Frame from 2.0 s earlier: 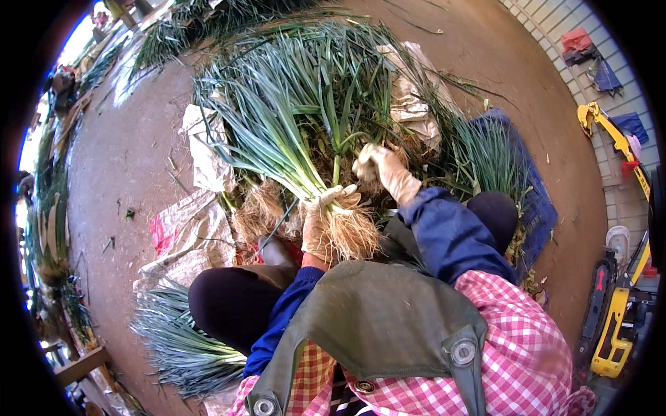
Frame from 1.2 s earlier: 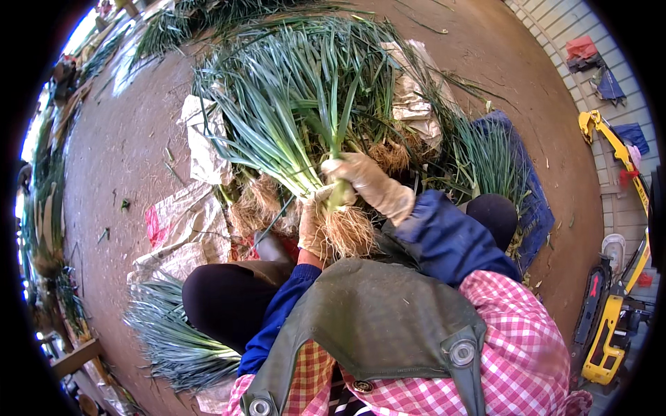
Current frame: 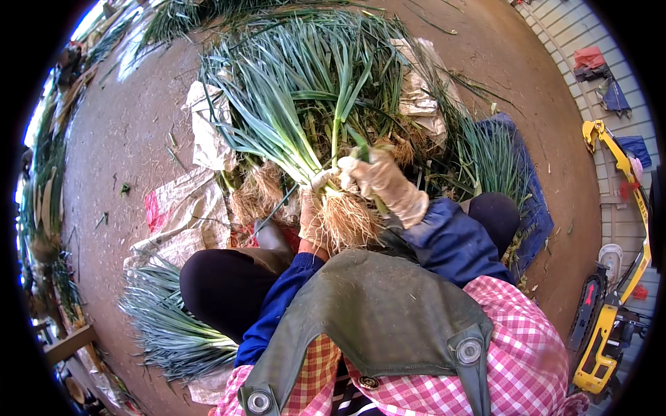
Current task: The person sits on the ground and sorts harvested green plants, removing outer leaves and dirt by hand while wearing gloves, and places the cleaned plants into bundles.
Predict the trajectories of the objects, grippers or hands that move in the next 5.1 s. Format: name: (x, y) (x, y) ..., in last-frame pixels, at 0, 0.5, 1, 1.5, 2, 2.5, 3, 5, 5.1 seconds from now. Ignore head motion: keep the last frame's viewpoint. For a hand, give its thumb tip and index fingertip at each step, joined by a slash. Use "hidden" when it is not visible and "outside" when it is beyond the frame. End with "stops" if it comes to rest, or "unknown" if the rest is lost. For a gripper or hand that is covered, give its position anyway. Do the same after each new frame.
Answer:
single green garlic plant: hidden hidden hidden (351, 115) (350, 59) (346, 100) (328, 127) (326, 118) (326, 117)
right hand: (347, 158)/(342, 159) (348, 112)/(342, 121) (481, 97)/(477, 98) (344, 138)/(356, 134) (379, 82)/(374, 79) (361, 150)/(369, 135) (352, 151)/(346, 157) (330, 125)/(322, 133) (329, 128)/(321, 136)

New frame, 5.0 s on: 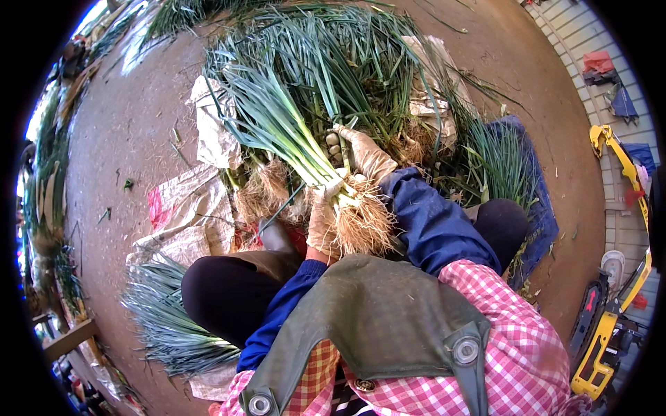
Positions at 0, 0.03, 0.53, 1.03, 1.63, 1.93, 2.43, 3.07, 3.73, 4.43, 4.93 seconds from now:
right hand: (339, 125)/(331, 132) (337, 127)/(330, 135) (342, 149)/(349, 154) (428, 138)/(416, 142) (343, 160)/(339, 159) (345, 173)/(348, 172) (341, 141)/(355, 136) (333, 151)/(337, 143) (477, 160)/(482, 150) (347, 185)/(353, 180) (357, 185)/(353, 189)

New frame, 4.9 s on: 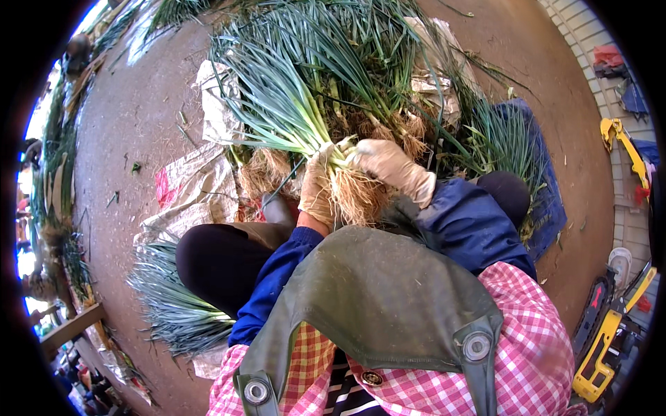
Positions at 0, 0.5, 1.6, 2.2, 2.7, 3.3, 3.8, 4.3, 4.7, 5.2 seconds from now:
bunch of green garlic plants: (300, 123) (311, 115) outside outside hidden (257, 16) (401, 57) (318, 97) (340, 96) (341, 98)
right hand: (352, 155)/(348, 159) (469, 153)/(470, 144) (582, 120)/(564, 106) (560, 111)/(545, 103) unknown

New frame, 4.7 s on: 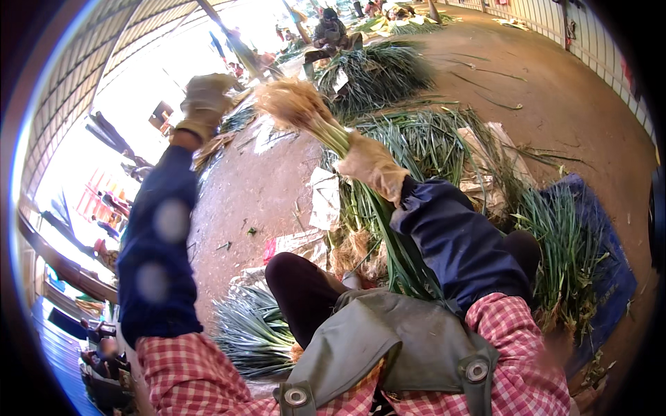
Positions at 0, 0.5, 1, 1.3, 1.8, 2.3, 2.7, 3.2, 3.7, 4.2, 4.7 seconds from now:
bunch of green garlic plants: (369, 187) (368, 186) (365, 199) (364, 214) (372, 197) (381, 207) (383, 203) (376, 200) (379, 193) (372, 200) (366, 204)
left hand: (233, 91)/(231, 89) (347, 161)/(348, 159) (316, 138)/(321, 142) (309, 151)/(309, 143) (287, 160)/(291, 159) (357, 190)/(367, 187) (366, 187)/(373, 184) (356, 192)/(372, 189) (337, 172)/(332, 166) (332, 210)/(329, 189) (337, 177)/(353, 164)
right hand: (341, 169)/(349, 149) (333, 152)/(343, 150) (339, 174)/(347, 160) (329, 195)/(334, 175) (343, 174)/(333, 164) (357, 163)/(354, 170) (361, 155)/(358, 160) (352, 166)/(340, 175) (351, 171)/(345, 160) (346, 189)/(340, 184) (352, 174)/(346, 181)

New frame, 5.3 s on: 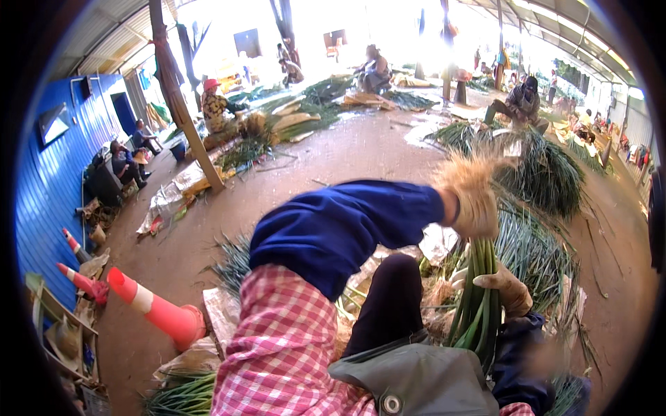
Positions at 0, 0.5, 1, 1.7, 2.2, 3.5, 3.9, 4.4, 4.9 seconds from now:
bunch of green garlic plants: (479, 270) (256, 149) (304, 291) (324, 259) stops
beige woven sack: (437, 242) (437, 242) (437, 242) (437, 242) (446, 227) (363, 262) (377, 249) (378, 245) (383, 237)
heap of uncleaned garlic plants: hidden hidden (459, 254) (459, 254) (459, 254) (459, 254) (459, 254) (431, 240) (426, 245)
left hand: (476, 231)/(477, 226) (258, 155)/(248, 150) (289, 334)/(287, 335) (405, 266)/(411, 247) (423, 242)/(425, 237) (307, 295)/(311, 294) (334, 277)/(328, 278) (348, 257)/(348, 257) (366, 238)/(365, 235)
right hand: (486, 279)/(469, 264) (507, 340)/(506, 342) (516, 325)/(514, 328) (468, 316)/(487, 318) (466, 329)/(485, 321) (448, 270)/(451, 269) (442, 251)/(450, 252) (463, 244)/(462, 248) (465, 231)/(463, 235)

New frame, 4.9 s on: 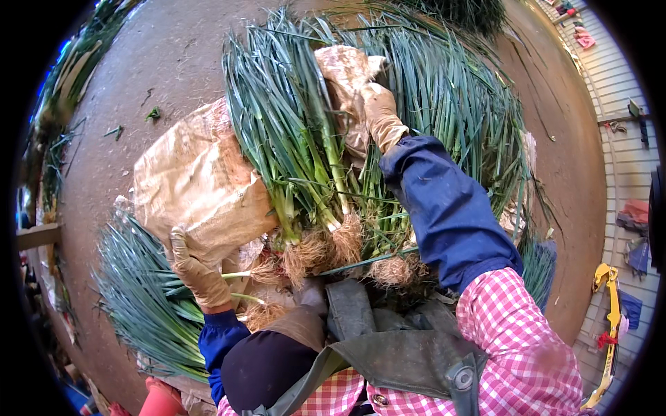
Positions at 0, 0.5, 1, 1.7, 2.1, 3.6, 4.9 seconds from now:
beige woven sack: (203, 187) (243, 143) (383, 58) (370, 62) (409, 57) hidden hidden
heap of uncleaned garlic plants: (291, 140) (305, 144) (420, 135) (471, 183) stops
left hand: (174, 235)/(171, 219) (153, 185)/(98, 161) outside unknown
right hand: (359, 84)/(357, 89) (425, 49)/(408, 47) (510, 112)/(499, 114) (444, 135)/(457, 121) (475, 92)/(460, 79) (560, 316)/(557, 301) (504, 196)/(486, 178)

